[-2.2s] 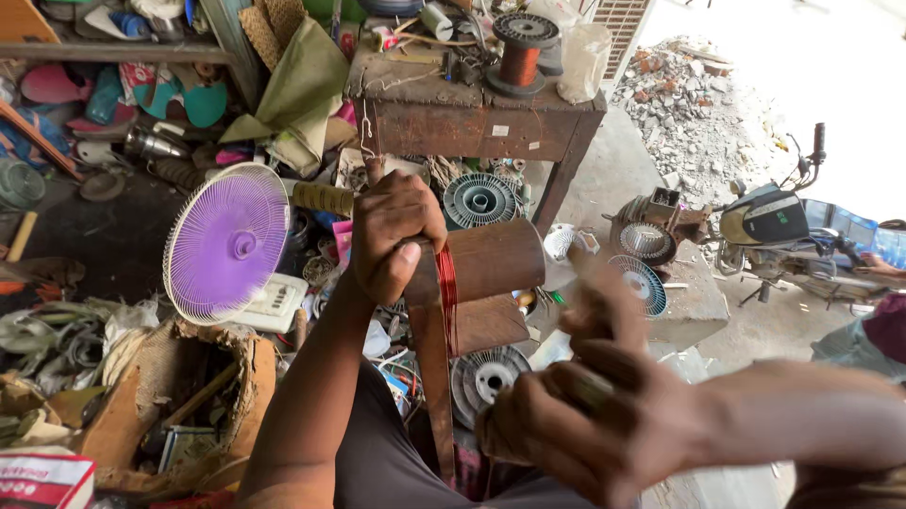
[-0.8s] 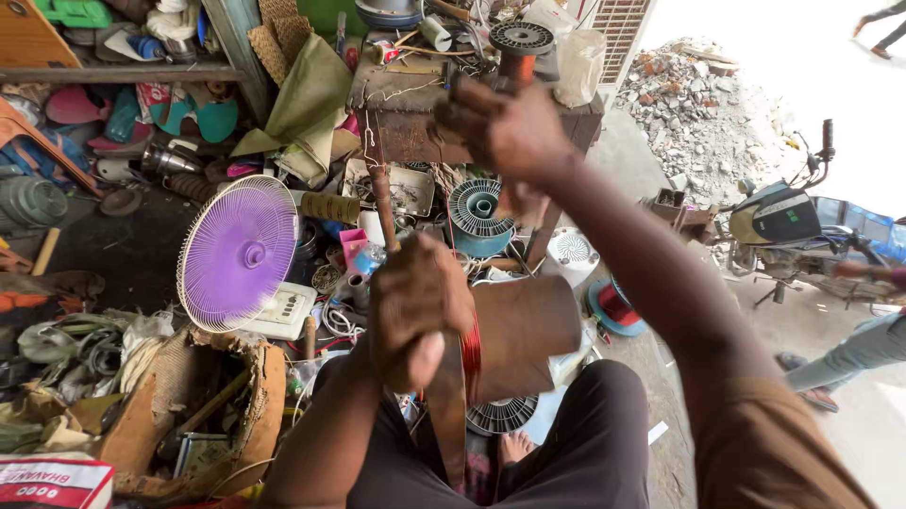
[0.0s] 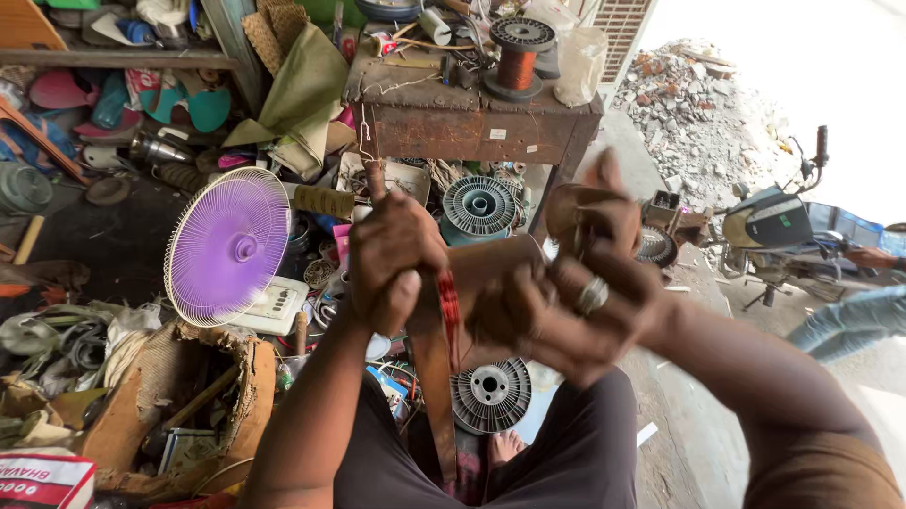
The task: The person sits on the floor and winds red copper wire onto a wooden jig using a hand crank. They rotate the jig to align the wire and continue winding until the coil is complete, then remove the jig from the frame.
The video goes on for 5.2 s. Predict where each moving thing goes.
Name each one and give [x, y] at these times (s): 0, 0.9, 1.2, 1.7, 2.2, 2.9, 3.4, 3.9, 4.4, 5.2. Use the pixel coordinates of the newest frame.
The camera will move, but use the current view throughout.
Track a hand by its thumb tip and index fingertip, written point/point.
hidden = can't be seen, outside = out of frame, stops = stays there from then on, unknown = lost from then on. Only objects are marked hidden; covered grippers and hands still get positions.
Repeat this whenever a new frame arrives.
wooden winding jig: [436, 322] [430, 335] [416, 308] [439, 377] [408, 312] [438, 330] [462, 335] [447, 311] [470, 371] [435, 302]
red copper wire coil: [450, 308] [437, 326] [420, 279] [455, 366] [410, 274] [445, 312] [480, 308] [456, 286] [477, 384] [446, 283]
brownish-pink cloth rag: [587, 219] [522, 438] [505, 493] [487, 232] [518, 497] [528, 280] [563, 286] [593, 298] [520, 286] [568, 285]
left hand: [419, 270]/[433, 268] [395, 299]/[408, 289] [385, 229]/[391, 228] [418, 363]/[427, 358] [365, 228]/[384, 229] [420, 279]/[424, 271] [459, 280]/[461, 278] [436, 257]/[436, 251] [440, 372]/[453, 359] [414, 238]/[424, 242]
right hand: [497, 293]/[501, 292] [473, 392]/[479, 368] outside/[485, 471] [441, 188]/[419, 176] [529, 493]/[529, 462] [471, 250]/[436, 218] [487, 221]/[471, 192] [501, 279]/[494, 272] [465, 238]/[451, 228] [484, 335]/[479, 318]

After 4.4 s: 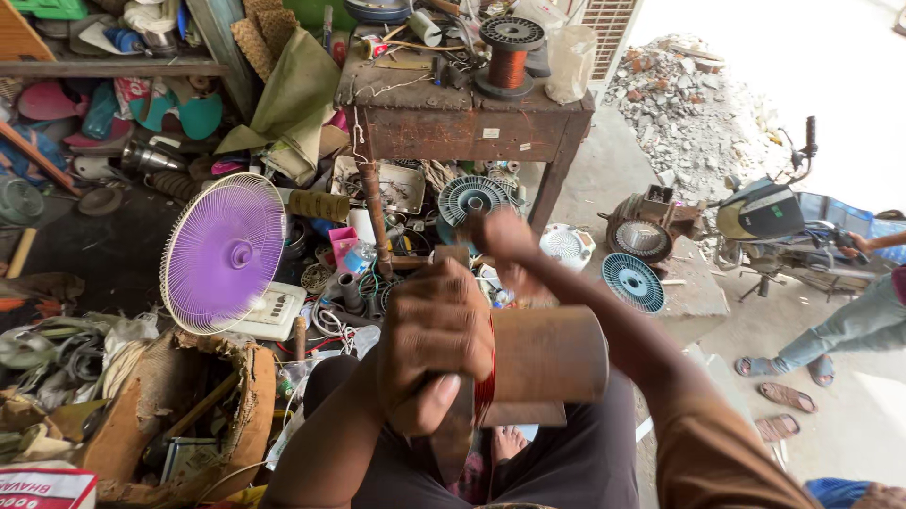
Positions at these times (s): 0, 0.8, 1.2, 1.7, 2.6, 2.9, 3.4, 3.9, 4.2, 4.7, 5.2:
wooden winding jig: [488, 382] [446, 307] [480, 348] [493, 343] [646, 368] [751, 388] [732, 276] outside hidden outside hidden
red copper wire coil: [486, 389] [456, 286] [483, 331] [485, 317] [669, 373] [606, 372] [530, 275] outside [628, 380] outside outside
brownish-pink cloth rag: [527, 287] [587, 286] [558, 240] [579, 332] [661, 203] [708, 131] [814, 94] outside outside outside outside
left hand: [456, 384]/[468, 370] [422, 240]/[431, 244] [460, 312]/[469, 299] [475, 312]/[486, 292] [614, 406]/[566, 349] [733, 402]/[706, 349] [689, 140]/[653, 163] outside unknown
right hand: [469, 239]/[455, 228] [499, 341]/[493, 323] [487, 182]/[460, 185] [484, 302]/[478, 300] [654, 78]/[688, 37] [559, 105]/[547, 82] outside/[610, 463] outside [631, 279]/[594, 250] outside outside

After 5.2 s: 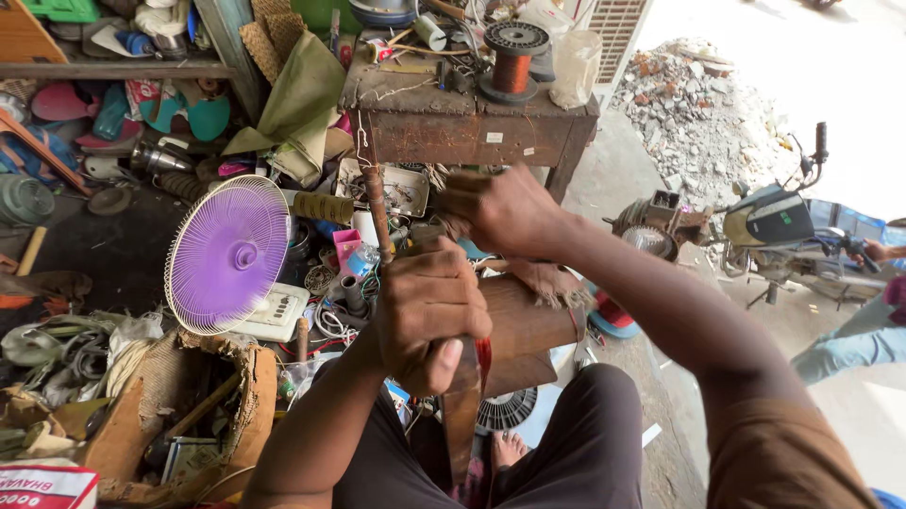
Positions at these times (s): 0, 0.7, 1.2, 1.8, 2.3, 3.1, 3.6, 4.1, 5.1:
wooden winding jig: [474, 368] [543, 332] [662, 426] [559, 302] [852, 466] [772, 327] outside [734, 275] [443, 360]
red copper wire coil: [484, 356] [619, 280] [584, 278] [561, 276] [584, 398] [836, 301] [601, 386] [569, 275] [419, 346]
brownish-pink cloth rag: [545, 280] [890, 129] [560, 241] outside [601, 245] outside outside outside hidden
left hand: [459, 346]/[471, 333] [535, 287]/[540, 280] [611, 482]/[625, 453] [527, 194]/[515, 206] [773, 498]/[761, 449] [755, 222]/[714, 228] outside [707, 121]/[658, 168] [405, 359]/[411, 344]
right hand: [465, 214]/[448, 200] [799, 176]/[848, 138] [520, 183]/[520, 168] outside [538, 176]/[528, 156] [883, 242]/outside [585, 267]/[575, 253] outside [478, 359]/[476, 351]

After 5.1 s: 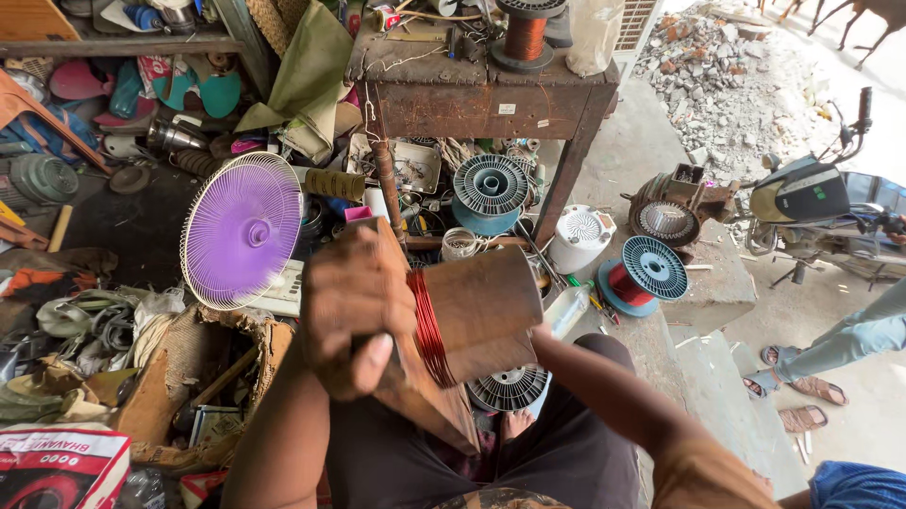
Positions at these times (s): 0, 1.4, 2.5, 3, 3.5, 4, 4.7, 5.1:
wooden winding jig: [432, 346] [379, 311] [390, 325] [361, 346] [298, 361] [218, 468] [429, 455] [481, 456]
red copper wire coil: [426, 325] [368, 288] [384, 299] [358, 306] [292, 334] [94, 497] [311, 446] [374, 434]
brownish-pink cloth rag: hidden hidden [448, 424] [448, 459] [412, 447] [401, 463] [567, 480] [593, 472]
left hand: [391, 345]/[401, 329] [358, 269]/[361, 235] [366, 337]/[341, 292] [340, 353]/[313, 319] [252, 395]/[221, 360] outside outside/[289, 476] outside
right hand: [484, 340]/[483, 332] [438, 407]/[448, 399] [459, 413]/[451, 400] [440, 429]/[450, 413] [402, 421]/[408, 409] [370, 413]/[371, 401] [519, 423]/[523, 392] [547, 426]/[548, 417]

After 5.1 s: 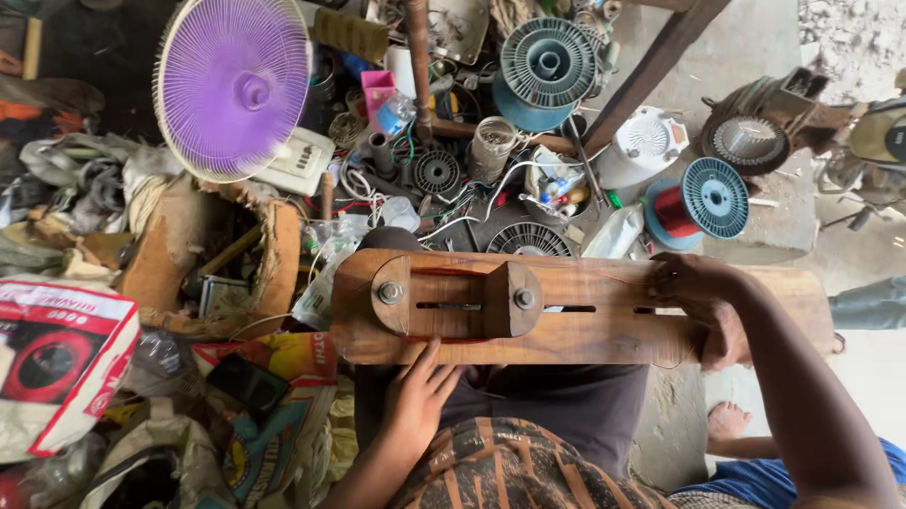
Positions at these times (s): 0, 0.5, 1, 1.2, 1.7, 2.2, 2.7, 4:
wooden winding jig: [573, 308] [579, 296] [599, 331] [598, 340] [591, 337] [589, 341] [593, 353] [597, 343]
red copper wire coil: [453, 271] [460, 262] [465, 310] [464, 317] [464, 316] [454, 320] [457, 366] [469, 319]
brownish-pink cloth rag: [722, 339] [753, 330] [758, 360] [681, 375] [594, 459] stops
left hand: [438, 367]/[436, 341] [434, 262]/[439, 246] [446, 320]/[441, 303] [447, 327]/[441, 311] [443, 325]/[445, 307] [435, 339]/[433, 308] [442, 371]/[431, 351] [447, 331]/[454, 314]
right hand: [646, 291]/[644, 282] [668, 296]/[666, 288] [672, 314]/[667, 290] [751, 350]/[737, 327] [530, 305]/[529, 289] [471, 326]/[464, 312] [474, 366]/[464, 350] [498, 313]/[494, 307]

